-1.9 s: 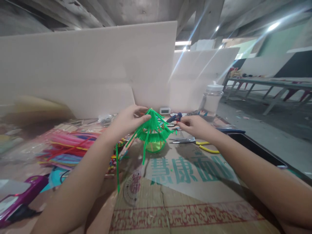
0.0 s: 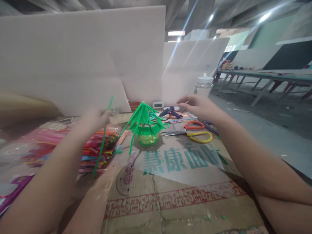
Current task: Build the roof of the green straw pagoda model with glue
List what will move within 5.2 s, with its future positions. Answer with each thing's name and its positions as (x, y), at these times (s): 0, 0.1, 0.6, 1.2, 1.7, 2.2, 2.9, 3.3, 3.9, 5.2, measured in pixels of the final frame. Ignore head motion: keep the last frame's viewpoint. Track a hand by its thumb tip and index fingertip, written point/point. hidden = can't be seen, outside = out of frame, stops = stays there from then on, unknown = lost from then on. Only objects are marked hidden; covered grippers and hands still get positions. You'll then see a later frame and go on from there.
long green pipe cleaner: (104, 136) (107, 130) (119, 127) (155, 118) (194, 128) (184, 132) (170, 139) stops
left hand: (112, 113)/(111, 121) (115, 110)/(114, 118) (128, 105)/(131, 110) (158, 113)/(157, 121) (146, 102)/(147, 104) (144, 102)/(142, 104) (145, 102)/(144, 103) (145, 103)/(144, 103) (146, 104)/(146, 103) (148, 104)/(147, 104)
right hand: (180, 105)/(177, 106) (179, 106)/(177, 107) (170, 109)/(169, 115) (167, 98)/(164, 107) (169, 111)/(170, 118) (160, 120)/(164, 124) (155, 113)/(155, 114) (154, 107)/(153, 111) (156, 115)/(152, 115) (156, 109)/(157, 113)

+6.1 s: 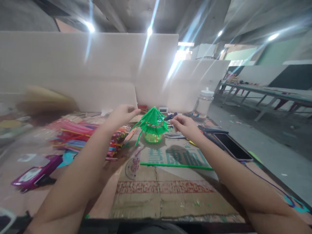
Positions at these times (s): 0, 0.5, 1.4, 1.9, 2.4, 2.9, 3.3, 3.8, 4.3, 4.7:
green straw pagoda model: (154, 125) (154, 125) (154, 125) (154, 125) (153, 126) (158, 115) (161, 118) (160, 120) (158, 123) (157, 124)
long green pipe cleaner: (177, 166) (158, 163) (162, 137) (164, 135) (170, 137) (177, 103) (179, 109) (178, 111) (174, 110) (195, 86)
left hand: (142, 111)/(140, 117) (140, 128)/(138, 134) (144, 136)/(144, 137) (148, 134)/(146, 135) (139, 135)/(138, 134) (149, 124)/(145, 131) (153, 124)/(149, 133) (152, 132)/(153, 133) (149, 133)/(150, 133) (147, 134)/(147, 136)
right hand: (171, 120)/(172, 125) (160, 165)/(160, 163) (174, 139)/(172, 140) (174, 139)/(172, 139) (166, 139)/(165, 136) (169, 120)/(169, 128) (171, 120)/(171, 129) (169, 128)/(171, 134) (175, 123)/(174, 128) (187, 112)/(181, 118)

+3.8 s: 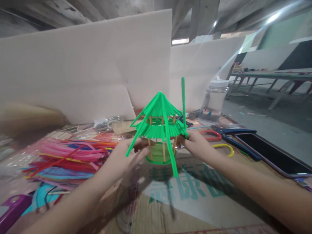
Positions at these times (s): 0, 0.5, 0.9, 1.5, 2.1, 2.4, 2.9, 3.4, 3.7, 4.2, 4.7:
green straw pagoda model: (160, 129) (158, 132) (157, 134) (161, 138) (161, 138) (161, 138) (161, 138) (163, 138) (159, 135) (155, 137) (157, 137)
long green pipe cleaner: (184, 110) (178, 110) (208, 70) (177, 67) (166, 159) (190, 160) (219, 186) (229, 178) (215, 155) (184, 134) (179, 121)
right hand: (175, 136)/(178, 145) (182, 129)/(182, 135) (200, 112)/(190, 121) (188, 126)/(179, 138) (169, 148)/(165, 153) (173, 142)/(173, 143) (177, 149)/(185, 159) (180, 128)/(182, 130) (178, 124)/(176, 125) (160, 125)/(161, 128) (167, 126)/(168, 127)

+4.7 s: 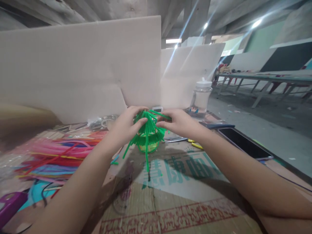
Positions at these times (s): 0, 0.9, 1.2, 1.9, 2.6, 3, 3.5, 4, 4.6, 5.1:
long green pipe cleaner: (167, 118) (166, 119) (168, 113) (182, 120) (188, 147) stops
dark blue hot glue gun: (168, 116) (168, 116) (168, 116) (168, 116) (168, 116) (163, 116) (160, 116) hidden hidden (144, 119)
right hand: (157, 122)/(158, 123) (158, 124)/(157, 126) (161, 116)/(161, 120) (167, 107)/(161, 108) (176, 118)/(177, 113) (169, 124)/(169, 119) unknown

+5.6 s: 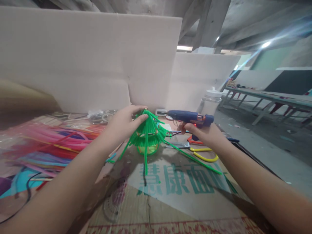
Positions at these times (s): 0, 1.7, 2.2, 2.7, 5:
dark blue hot glue gun: hidden (167, 112) (170, 112) (174, 119) (198, 109)
long translucent glue stick: hidden hidden (127, 97) hidden (273, 87)
left hand: (149, 116)/(150, 110) (133, 122)/(134, 119) (126, 91)/(127, 91) unknown
right hand: (181, 125)/(181, 128) (180, 129)/(181, 133) (175, 129)/(177, 131) (170, 125)/(170, 122) (221, 92)/(221, 97)

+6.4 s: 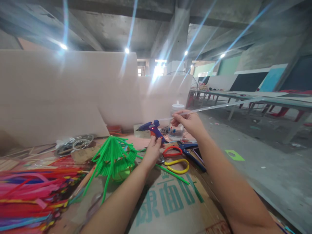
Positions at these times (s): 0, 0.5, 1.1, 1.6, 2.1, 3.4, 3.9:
dark blue hot glue gun: (153, 128) (152, 129) (153, 128) (156, 127) (158, 125) (157, 125) (156, 135)
long translucent glue stick: (205, 109) (204, 109) (195, 118) (194, 123) (199, 125) (201, 131) (192, 146)
left hand: (162, 136)/(161, 139) (162, 137)/(161, 140) (163, 137)/(162, 139) (175, 156)/(171, 160) (128, 121)/(128, 121) unknown
right hand: (172, 115)/(173, 117) (170, 115)/(171, 118) (165, 119)/(166, 121) (154, 136)/(155, 137) (156, 133)/(156, 133) (152, 132)/(156, 135) (147, 142)/(150, 145)

